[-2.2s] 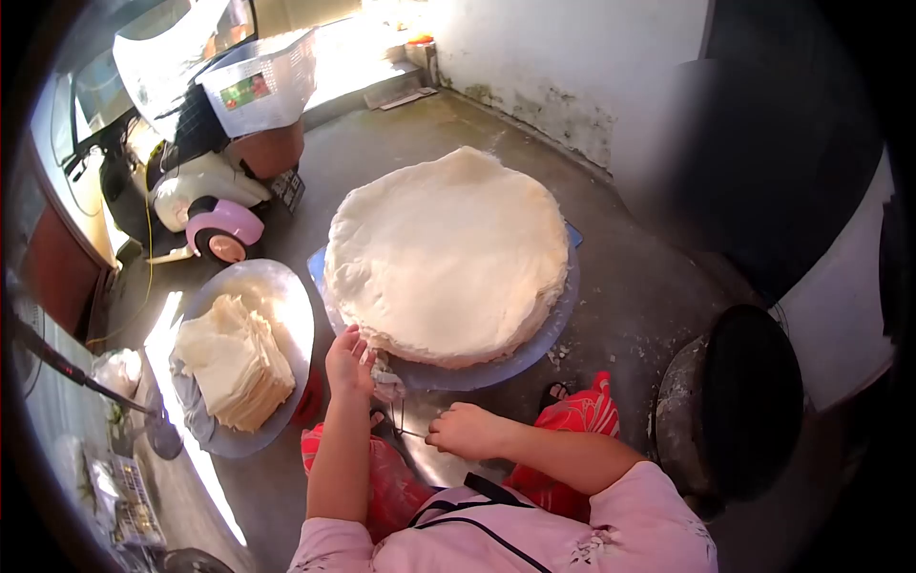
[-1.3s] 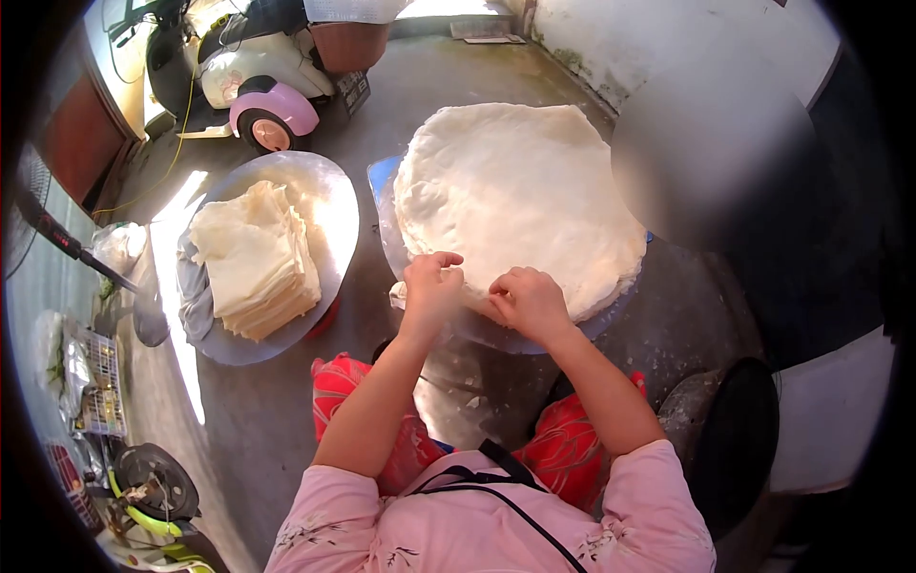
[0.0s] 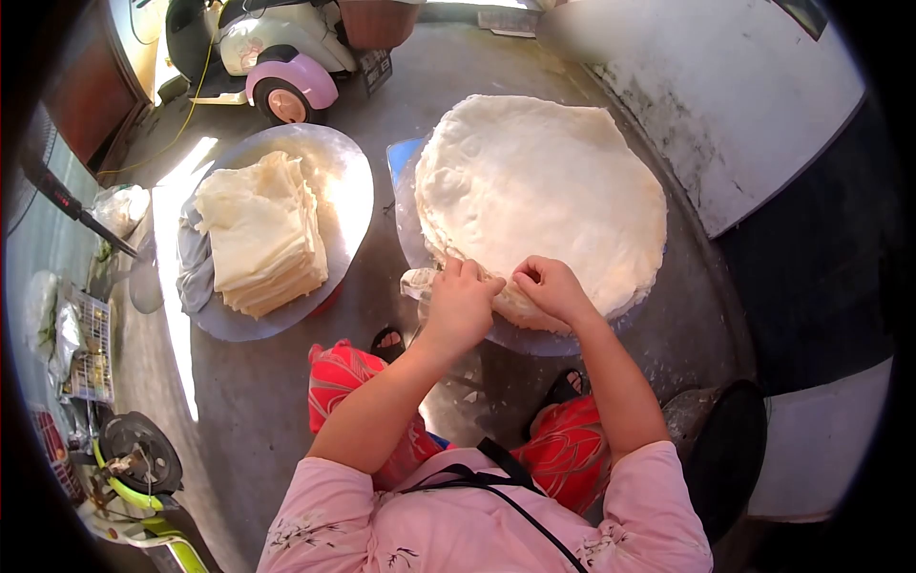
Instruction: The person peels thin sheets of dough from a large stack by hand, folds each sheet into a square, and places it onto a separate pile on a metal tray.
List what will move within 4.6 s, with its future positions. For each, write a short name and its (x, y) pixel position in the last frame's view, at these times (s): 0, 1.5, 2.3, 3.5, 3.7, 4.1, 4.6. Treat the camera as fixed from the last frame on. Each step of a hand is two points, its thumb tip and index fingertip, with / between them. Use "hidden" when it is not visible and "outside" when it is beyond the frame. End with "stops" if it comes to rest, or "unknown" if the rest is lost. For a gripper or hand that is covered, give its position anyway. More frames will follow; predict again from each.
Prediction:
thin pale dough sheet: (541, 203) (549, 203) (585, 224) (549, 200) (550, 199) (596, 220) (554, 209)
left hand: (481, 297)/(499, 285) (481, 278)/(481, 253) (494, 288)/(499, 261) (498, 302)/(488, 265) (499, 305)/(489, 263) (500, 307)/(489, 265) (522, 297)/(515, 257)
right hand: (517, 278)/(518, 280) (486, 228)/(470, 197) (546, 180)/(553, 164) (443, 207)/(455, 204) (457, 184)/(464, 190) (559, 150)/(564, 149) (492, 151)/(504, 137)

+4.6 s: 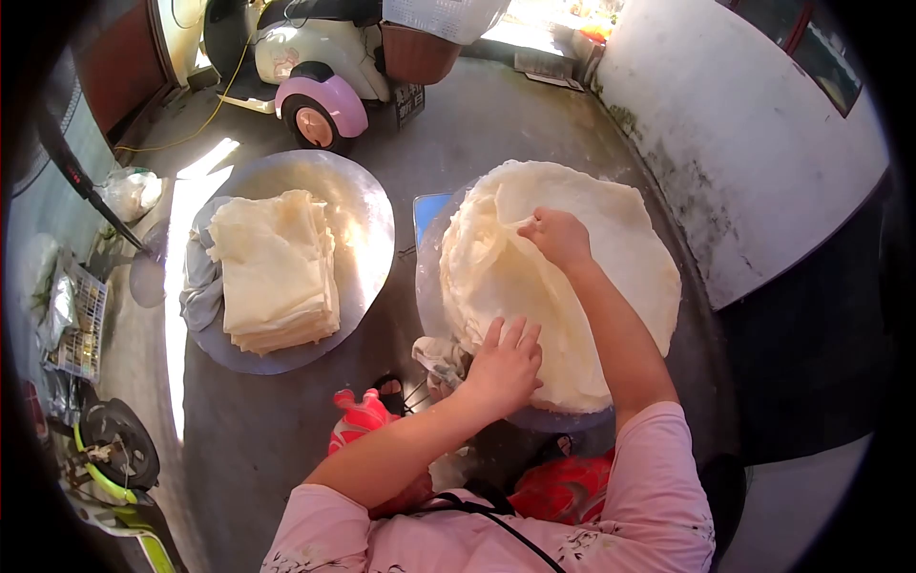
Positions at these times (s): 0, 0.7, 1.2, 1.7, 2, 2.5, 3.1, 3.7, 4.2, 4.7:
thin pale dough sheet: (570, 279) (571, 293) (777, 302) (711, 275) (708, 253) (578, 334) (560, 305) (556, 299) (535, 295) (519, 288)
left hand: (535, 385)/(533, 346) (491, 276)/(486, 240) (670, 400)/(659, 310) (650, 145)/(650, 140) (593, 162)/(603, 147) (448, 400)/(462, 394) (520, 344)/(527, 305) (591, 365)/(586, 328) (578, 397)/(586, 378) (445, 298)/(440, 304)
right hand: (524, 230)/(538, 216) (712, 254)/(704, 258) (876, 271)/(868, 252) (853, 202)/(841, 191) (830, 301)/(820, 289) (681, 405)/(675, 399) (631, 326)/(634, 312) (666, 330)/(669, 339) (563, 331)/(564, 320) (586, 318)/(583, 311)

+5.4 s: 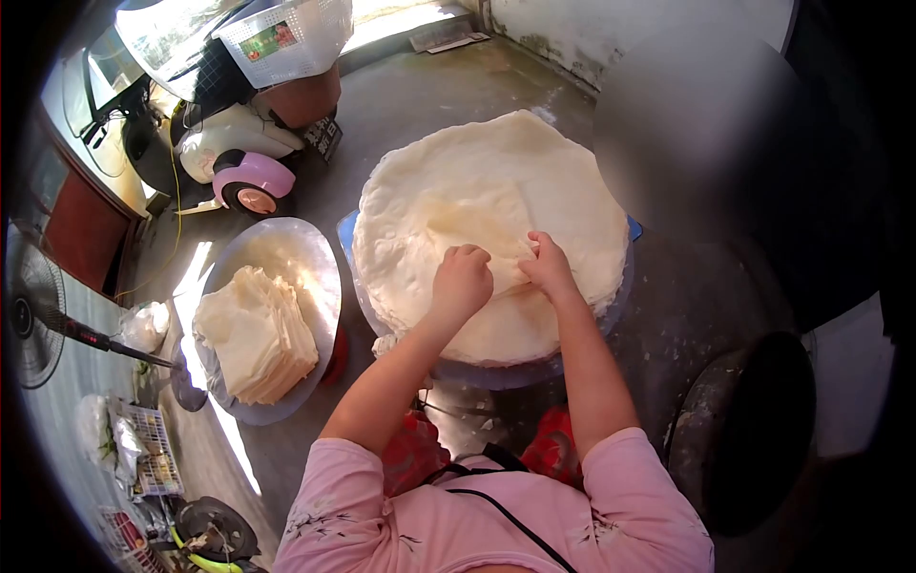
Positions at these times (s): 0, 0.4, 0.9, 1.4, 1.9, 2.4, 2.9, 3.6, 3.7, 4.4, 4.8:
thin pale dough sheet: (479, 241) (486, 243) (466, 246) (292, 297) (238, 335) (243, 329) stops
thin pale dough sheet: (551, 186) (551, 186) (551, 186) (551, 186) (551, 186) (551, 186) (551, 186) (493, 232) (494, 231) (499, 232) (516, 233)
left hand: (495, 267)/(485, 254) (479, 246)/(460, 216) (419, 283)/(420, 270) (265, 318)/(285, 297) (225, 360)/(222, 345) (227, 333)/(206, 310) (236, 325)/(229, 311) (400, 345)/(409, 332) (407, 347)/(417, 336) (424, 356)/(432, 332) (426, 349)/(434, 313)
right hand: (516, 258)/(532, 234) (522, 260)/(534, 230) (503, 242)/(507, 227) (263, 273)/(265, 245) (262, 343)/(267, 321) (254, 377)/(238, 353) (286, 383)/(266, 366) (455, 348)/(461, 338) (456, 343)/(462, 335) (477, 292)/(481, 285) (458, 263)/(441, 239)

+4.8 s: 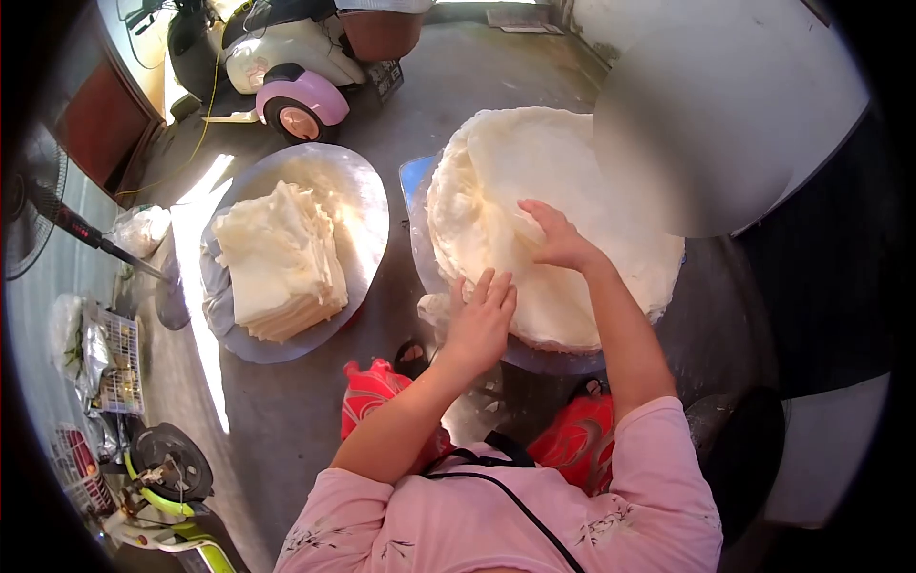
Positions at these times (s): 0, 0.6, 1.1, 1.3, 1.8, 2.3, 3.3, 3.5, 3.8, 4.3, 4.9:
thin pale dough sheet: (565, 226) (574, 229) (676, 200) (739, 186) (684, 254) (639, 216) (519, 251) (516, 250) (506, 242) (601, 213) (736, 296)
left hand: (492, 317)/(511, 282) (466, 278)/(475, 241) (479, 282)/(483, 246) (585, 332)/(586, 270) (710, 275)/(707, 259) (563, 251)/(570, 245) (456, 358)/(462, 348) (453, 344)/(459, 335) (398, 315)/(400, 307) (542, 365)/(500, 306) (482, 367)/(489, 347)
right hand: (538, 240)/(527, 211) (588, 151)/(591, 166) (792, 141)/(778, 145) unknown

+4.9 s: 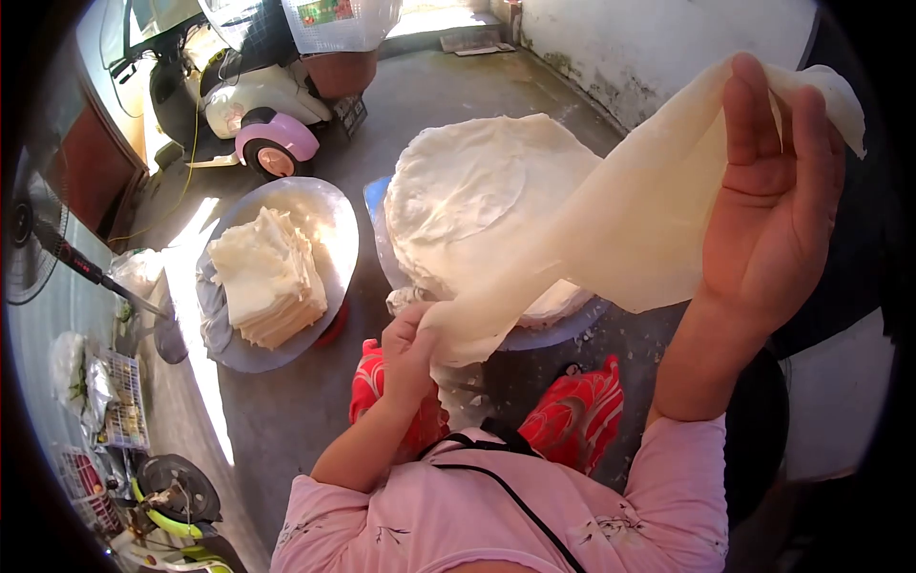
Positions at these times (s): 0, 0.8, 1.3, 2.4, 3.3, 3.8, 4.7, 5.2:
thin pale dough sheet: (630, 215) (539, 176) (515, 216) (495, 230) (492, 233) (527, 223) (525, 235) (507, 243)
left hand: (430, 326)/(434, 309) (388, 191)/(385, 182) (394, 255)/(382, 237) (544, 290)/(539, 259) (405, 264)/(397, 269) (554, 235)/(545, 227) (506, 257)/(493, 229) (496, 244)/(500, 236)
right hand: (819, 133)/(800, 91) (679, 195)/(679, 194) (635, 271)/(630, 274) (534, 233)/(534, 220) (526, 252)/(532, 232) (566, 221)/(556, 223) (550, 250)/(563, 243) (544, 274)/(559, 253)

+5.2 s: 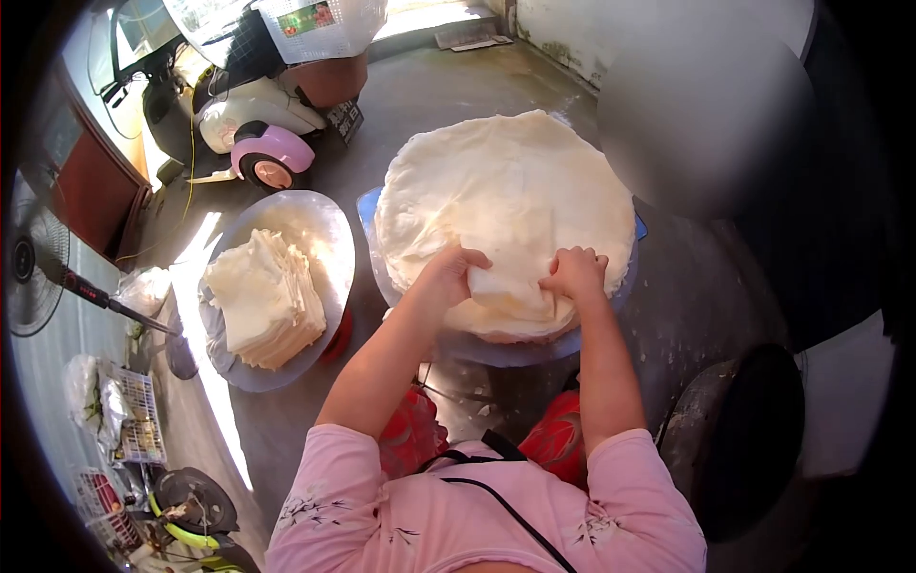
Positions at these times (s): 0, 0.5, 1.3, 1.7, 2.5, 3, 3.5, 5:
thin pale dough sheet: (504, 255) (256, 250) (194, 327) (185, 272) (245, 288) stops
thin pale dough sheet: hidden (497, 230) (497, 230) (497, 230) (497, 230) (497, 230) (504, 226) (576, 132)
left hand: (489, 261)/(495, 250) (229, 240)/(235, 196) (168, 336)/(174, 298) (165, 302)/(166, 272) (248, 292)/(244, 269) (239, 294)/(233, 271) (310, 365)/(311, 348) (365, 64)/(397, 60)
right hand: (545, 288)/(561, 263) (459, 279)/(459, 272) (276, 296)/(277, 328) (201, 276)/(208, 235) (262, 345)/(242, 326) (320, 294)/(319, 285) (502, 185)/(521, 182) (758, 67)/(745, 61)

